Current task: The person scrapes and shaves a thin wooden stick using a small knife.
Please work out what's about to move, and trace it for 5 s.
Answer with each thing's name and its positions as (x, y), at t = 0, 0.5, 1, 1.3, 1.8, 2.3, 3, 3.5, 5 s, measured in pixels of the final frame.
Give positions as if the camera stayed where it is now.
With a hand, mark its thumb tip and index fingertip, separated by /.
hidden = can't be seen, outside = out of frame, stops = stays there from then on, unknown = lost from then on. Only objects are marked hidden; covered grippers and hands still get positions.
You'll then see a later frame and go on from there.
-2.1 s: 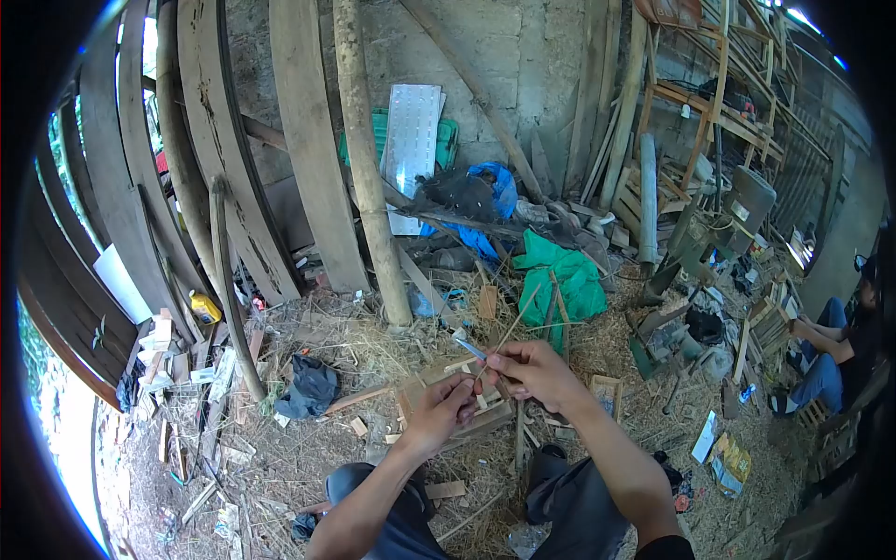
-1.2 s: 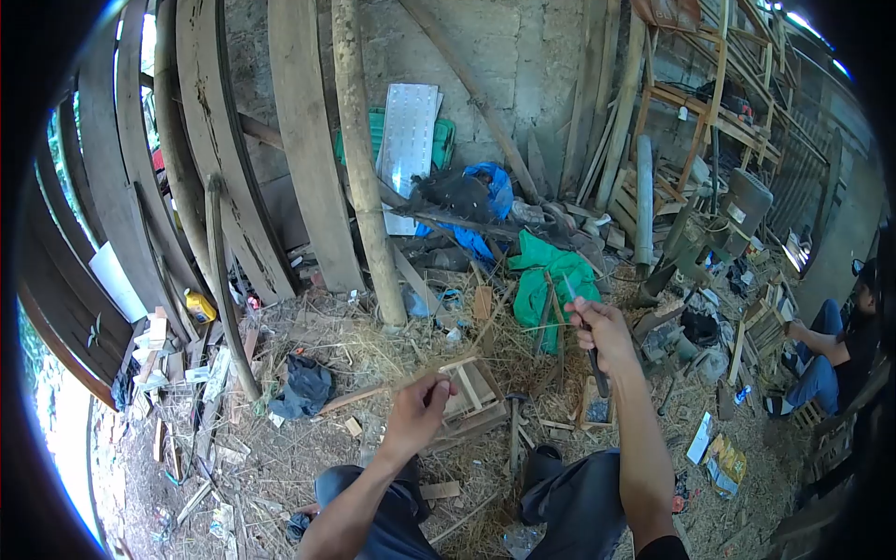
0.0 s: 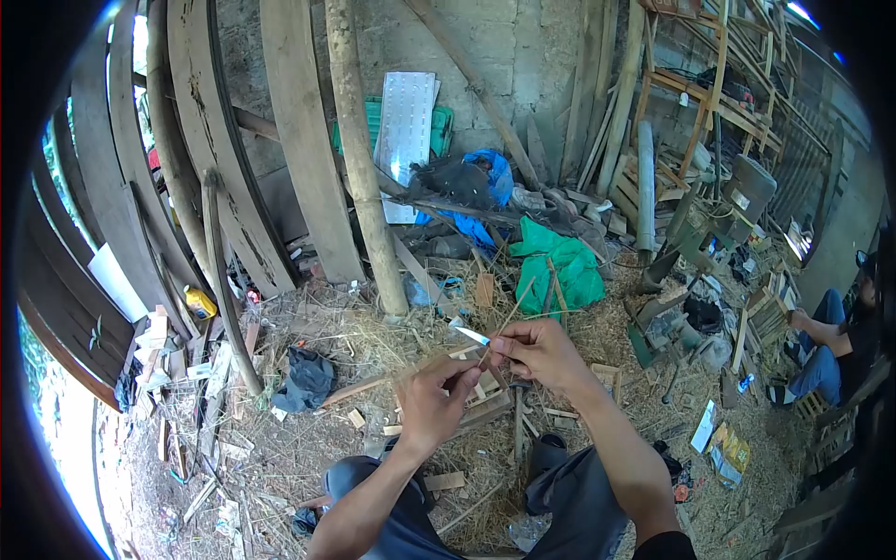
small knife: (483, 340) (477, 339) (492, 335) (587, 284) (477, 345) (494, 326) (511, 321) (517, 315) (475, 350)
thin wooden stick: (505, 322) (501, 329) (504, 335) (485, 338) (500, 327) (498, 333) (508, 334) (509, 339) (498, 330)
left hand: (472, 376)/(474, 367) (471, 376)/(470, 370) (476, 379)/(475, 372) (455, 385)/(456, 377) (474, 374)/(478, 371) (471, 381)/(475, 376) (473, 383)/(480, 384) (478, 384)/(487, 385) (469, 378)/(479, 386)
right hand: (496, 344)/(491, 347) (490, 344)/(485, 358) (501, 334)/(500, 348) (589, 285)/(579, 289) (492, 348)/(484, 351) (504, 329)/(498, 336) (523, 325)/(510, 326) (525, 320)/(517, 323) (488, 355)/(479, 360)

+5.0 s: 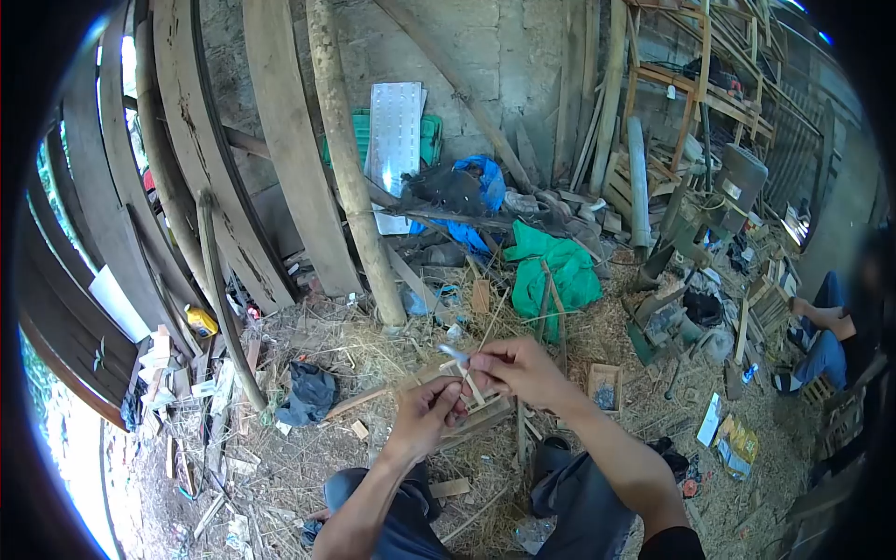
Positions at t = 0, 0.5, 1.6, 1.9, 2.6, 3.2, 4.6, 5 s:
small knife: (463, 358) (560, 282) (571, 279) (467, 344) (581, 274) (482, 348) (455, 364) (479, 333)
thin wooden stick: (486, 337) (493, 353) (485, 355) (478, 330) (482, 346) (426, 327) (471, 315) (490, 331)
left hand: (459, 386)/(470, 394) (463, 398)/(473, 408) (453, 397)/(455, 393) (446, 380)/(451, 379) (452, 392)/(461, 397) (454, 359)/(459, 356) (462, 385)/(461, 374) (466, 390)/(464, 381)
right hand: (477, 362)/(469, 368) (560, 293)/(548, 297) (571, 284)/(565, 289) (480, 349)/(470, 345) (575, 277)/(565, 287) (470, 366)/(471, 360) (467, 367)/(454, 365) (492, 340)/(483, 348)

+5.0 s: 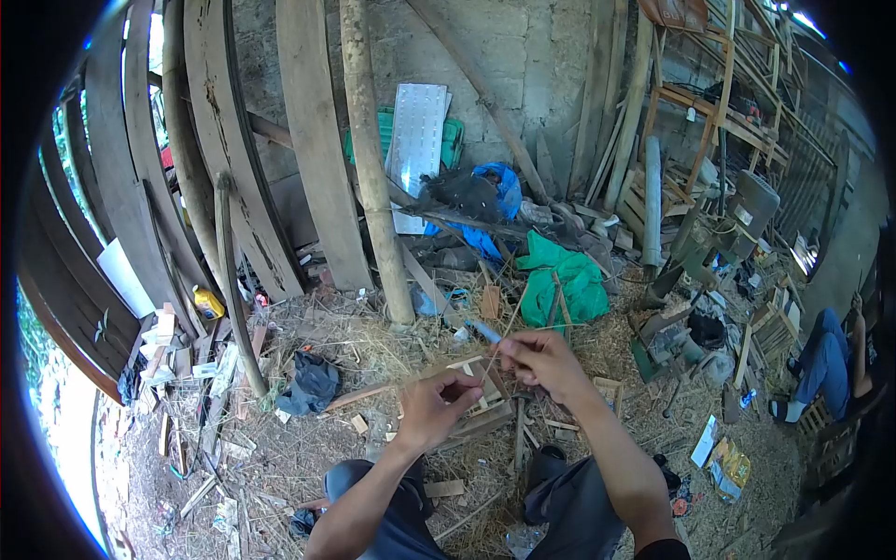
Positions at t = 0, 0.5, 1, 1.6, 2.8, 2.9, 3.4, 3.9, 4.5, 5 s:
small knife: (494, 336) (486, 349) (495, 342) (489, 353) (499, 342) (505, 339) (551, 305) (497, 338) (560, 295) (491, 351)
left hand: (477, 390)/(475, 382) (479, 392)/(486, 391) (480, 389)/(486, 392) (477, 390)/(483, 394) (489, 396)/(492, 393) (487, 393)/(491, 389) (481, 392)/(487, 390) (481, 382)/(494, 373) (471, 386)/(480, 374) (477, 388)/(485, 369)
right hand: (506, 344)/(496, 350) (499, 353)/(491, 360) (508, 344)/(504, 354) (503, 353)/(497, 361) (510, 350)/(500, 355) (516, 342)/(504, 350) (555, 310)/(545, 314) (507, 344)/(495, 349) (570, 308)/(556, 305) (502, 352)/(496, 361)

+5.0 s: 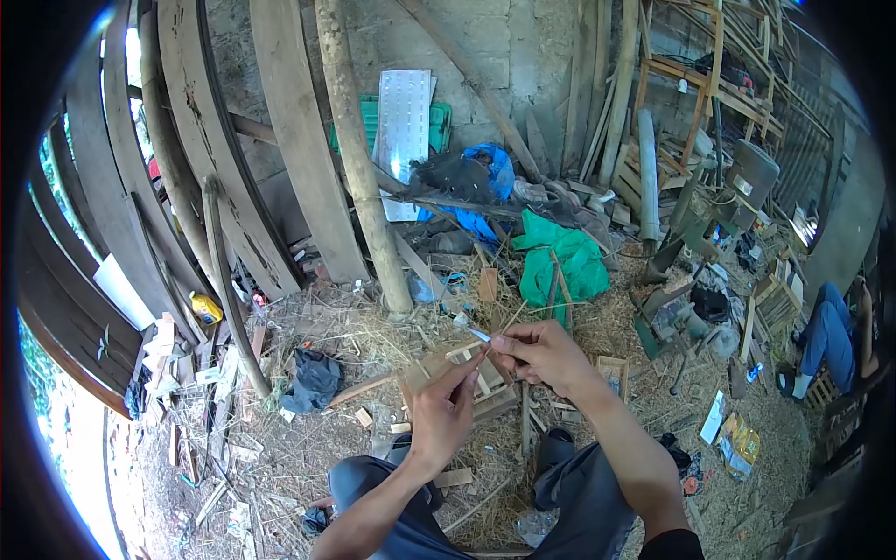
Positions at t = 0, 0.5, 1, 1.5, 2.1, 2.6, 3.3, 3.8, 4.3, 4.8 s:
small knife: (486, 337) (559, 285) (489, 331) (511, 325) (476, 332) (562, 276) (549, 287) (494, 325) (553, 288) (523, 301)
thin wooden stick: (498, 336) (481, 334) (499, 334) (484, 350) (493, 327) (503, 348) (499, 340) (501, 337) (502, 345) (490, 328)
left hand: (473, 378)/(481, 357) (452, 374)/(458, 354) (469, 382)/(478, 356) (469, 382)/(479, 363) (468, 369)/(477, 356) (474, 383)/(483, 371) (470, 379)/(480, 370) (472, 377)/(474, 368) (473, 382)/(474, 379) (464, 372)/(476, 372)
right hand: (497, 338)/(491, 348) (565, 292)/(555, 298) (502, 333)/(492, 340) (517, 317)/(514, 326) (487, 339)/(478, 346) (567, 288)/(555, 295) (551, 297)/(541, 304) (506, 330)/(498, 343) (555, 290)/(545, 302) (528, 307)/(514, 301)

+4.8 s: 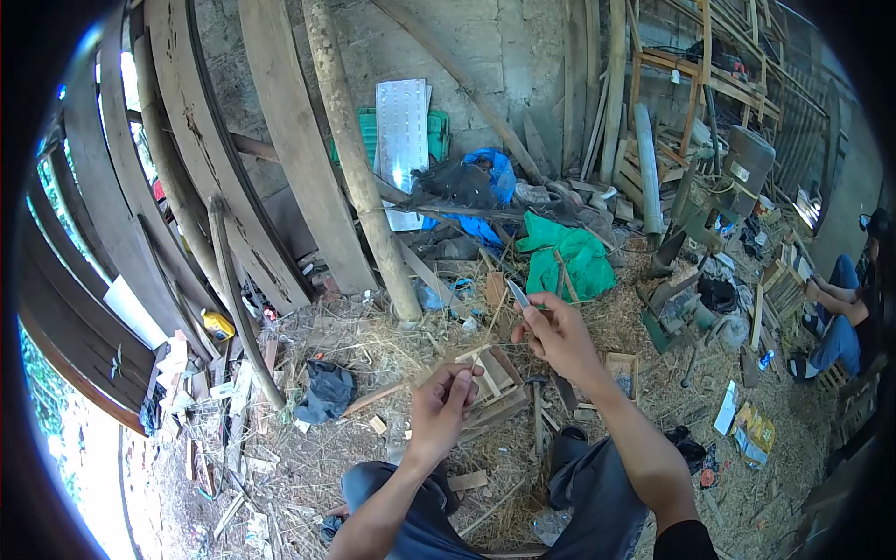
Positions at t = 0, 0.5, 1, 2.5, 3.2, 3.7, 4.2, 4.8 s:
small knife: (522, 301) (518, 307) (487, 343) (521, 316) (510, 327) (506, 328) (577, 293) (487, 353)
thin wooden stick: (491, 329) (502, 337) (498, 336) (508, 350) (513, 343) (506, 340) (513, 348) (500, 333)
left hand: (467, 373)/(480, 373) (476, 380)/(486, 378) (470, 382)/(484, 388) (479, 389)/(484, 389) (480, 383)/(491, 393) (478, 379)/(492, 387) (480, 385)/(493, 396) (472, 375)/(489, 387)
right hand: (527, 307)/(514, 302) (524, 314)/(508, 312) (492, 355)/(482, 358) (532, 323)/(517, 331) (519, 329)/(514, 338) (517, 334)/(508, 341) (579, 276)/(569, 282) (498, 360)/(490, 355)

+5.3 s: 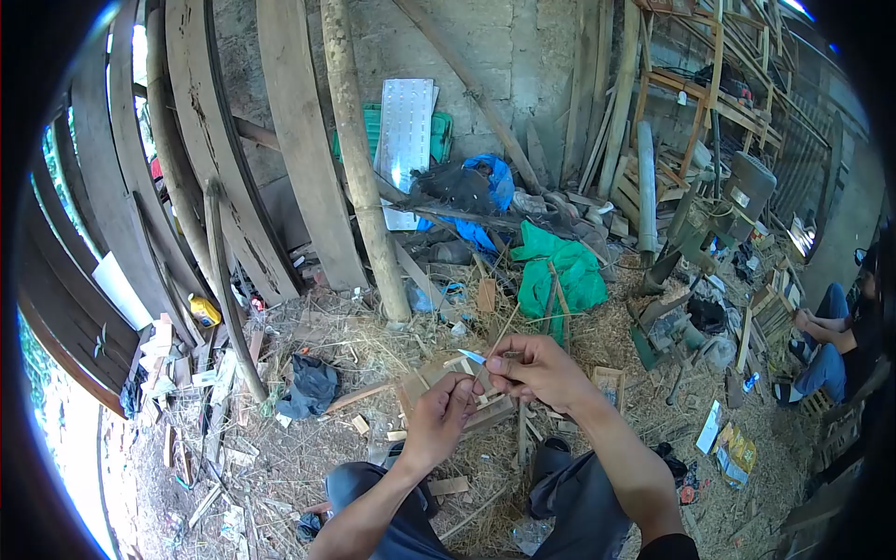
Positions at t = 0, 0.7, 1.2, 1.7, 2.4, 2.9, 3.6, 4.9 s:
small knife: (479, 360) (542, 343) (494, 337) (536, 308) (510, 343) (506, 342) (529, 333) (481, 348)
thin wooden stick: (494, 344) (482, 346) (501, 347) (478, 337) (458, 341) (457, 344) (488, 354) (493, 340)
left hand: (469, 383)/(480, 392) (458, 379)/(468, 391) (473, 380)/(484, 395) (455, 378)/(465, 391) (418, 328)/(427, 328) (422, 333)/(427, 338) (459, 364)/(459, 345) (466, 379)/(468, 369)
right hand: (492, 363)/(489, 365) (537, 319)/(524, 321) (503, 343)/(497, 351) (541, 316)/(531, 325) (499, 360)/(499, 356) (495, 355)/(493, 367) (515, 349)/(512, 358) (493, 350)/(483, 347)

